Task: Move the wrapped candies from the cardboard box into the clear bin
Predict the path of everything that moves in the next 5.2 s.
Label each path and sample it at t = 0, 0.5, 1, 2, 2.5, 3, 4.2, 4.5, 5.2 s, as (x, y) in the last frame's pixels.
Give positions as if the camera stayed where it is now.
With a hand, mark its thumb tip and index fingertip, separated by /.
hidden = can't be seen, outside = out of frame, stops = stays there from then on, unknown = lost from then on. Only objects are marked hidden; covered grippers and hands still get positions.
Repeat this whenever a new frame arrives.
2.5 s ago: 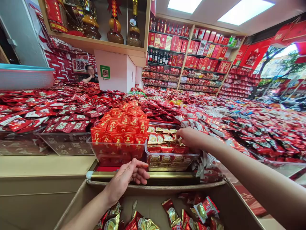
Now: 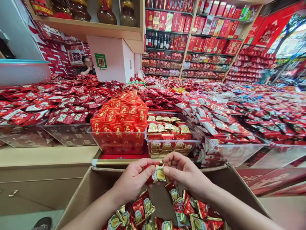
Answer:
red and gold wrapped candy: (158, 174) (154, 173) (182, 122) hidden hidden hidden hidden hidden hidden
red and gold wrapped candy: hidden hidden hidden hidden hidden hidden (159, 177) (198, 123) hidden
left hand: (159, 168)/(162, 163) (154, 158)/(153, 151) (143, 152)/(146, 151) (146, 157)/(148, 156) (148, 159)/(150, 158) (148, 162)/(151, 159) (160, 166)/(156, 167) (143, 154)/(143, 151) (149, 159)/(150, 154)
right hand: (165, 167)/(167, 166) (167, 180)/(155, 172) (184, 120)/(183, 123) (165, 194)/(161, 197) unknown

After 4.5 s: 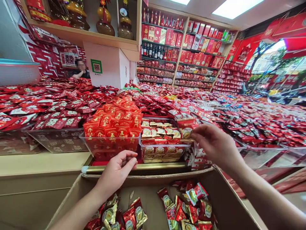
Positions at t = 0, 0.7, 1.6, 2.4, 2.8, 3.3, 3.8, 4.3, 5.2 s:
red and gold wrapped candy: (187, 130) hidden (175, 130) (174, 133) hidden hidden hidden hidden hidden
red and gold wrapped candy: hidden (141, 169) (140, 170) (141, 170) (142, 171) (178, 124) (165, 129) (161, 135) (161, 135)
left hand: (137, 160)/(137, 157) (142, 165)/(143, 159) (141, 166)/(143, 162) (142, 165)/(143, 161) (142, 165)/(141, 156) (138, 160)/(141, 157) (140, 162)/(144, 160) (141, 165)/(144, 162) (142, 167)/(145, 165)

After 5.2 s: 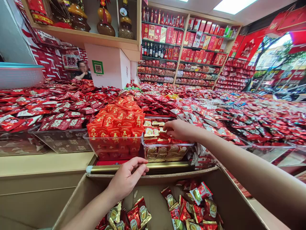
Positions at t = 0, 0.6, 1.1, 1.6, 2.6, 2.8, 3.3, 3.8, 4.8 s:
red and gold wrapped candy: hidden hidden hidden hidden (142, 163) (157, 131) (148, 129) (155, 131) (156, 134)
left hand: (145, 166)/(149, 164) (143, 165)/(145, 161) (139, 169)/(145, 154) (141, 170)/(147, 161) (133, 165)/(140, 150) (132, 162)/(135, 147) (135, 165)/(140, 153) (136, 166)/(143, 156) (137, 166)/(144, 158)
right hand: (169, 133)/(164, 133) (162, 135)/(159, 135) (134, 220)/(134, 215) unknown

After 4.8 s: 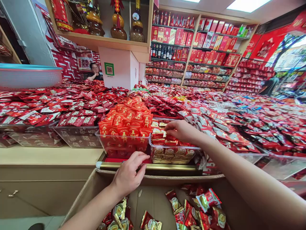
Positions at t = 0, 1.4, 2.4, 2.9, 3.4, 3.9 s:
red and gold wrapped candy: hidden hidden (181, 161) (183, 131) (176, 131) (171, 132)
left hand: (144, 165)/(151, 158) (149, 170)/(154, 167) (156, 168)/(157, 163) (144, 162)/(147, 155) (144, 164)/(148, 157) (144, 165)/(149, 158)

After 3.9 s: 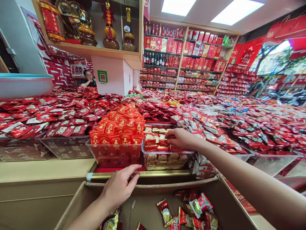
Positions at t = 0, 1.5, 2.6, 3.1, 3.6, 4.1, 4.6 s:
left hand: (138, 174)/(143, 167) (170, 142)/(167, 141) (163, 141)/(167, 142) (161, 141)/(165, 141) (167, 145)/(168, 141) (165, 142)/(168, 140) (160, 139)/(166, 136)
right hand: (169, 141)/(166, 140) (174, 138)/(164, 127) (173, 141)/(170, 143) (172, 142)/(169, 143) (179, 147)/(177, 149) (174, 148)/(172, 149) (179, 150)/(177, 153)

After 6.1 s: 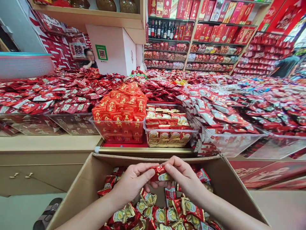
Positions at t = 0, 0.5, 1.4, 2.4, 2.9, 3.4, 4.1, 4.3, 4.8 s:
red and gold wrapped candy: (160, 174) (159, 189) (188, 112) (182, 120) hidden hidden hidden hidden hidden
white and red candy packet with yellow fruit picture: (170, 194) (170, 194) (170, 194) (170, 194) hidden hidden (162, 179) (161, 179) (162, 201)
left hand: (156, 171)/(161, 165) (155, 183)/(160, 165) (152, 178)/(156, 165) (153, 186)/(158, 180) (136, 226)/(142, 214) (141, 217)/(147, 202) (157, 178)/(159, 184) (157, 177)/(160, 179) (149, 212)/(153, 193)
right hand: (166, 167)/(166, 172) (157, 194)/(153, 170) (195, 105)/(189, 102) (186, 120)/(183, 121) (163, 196)/(162, 192) unknown

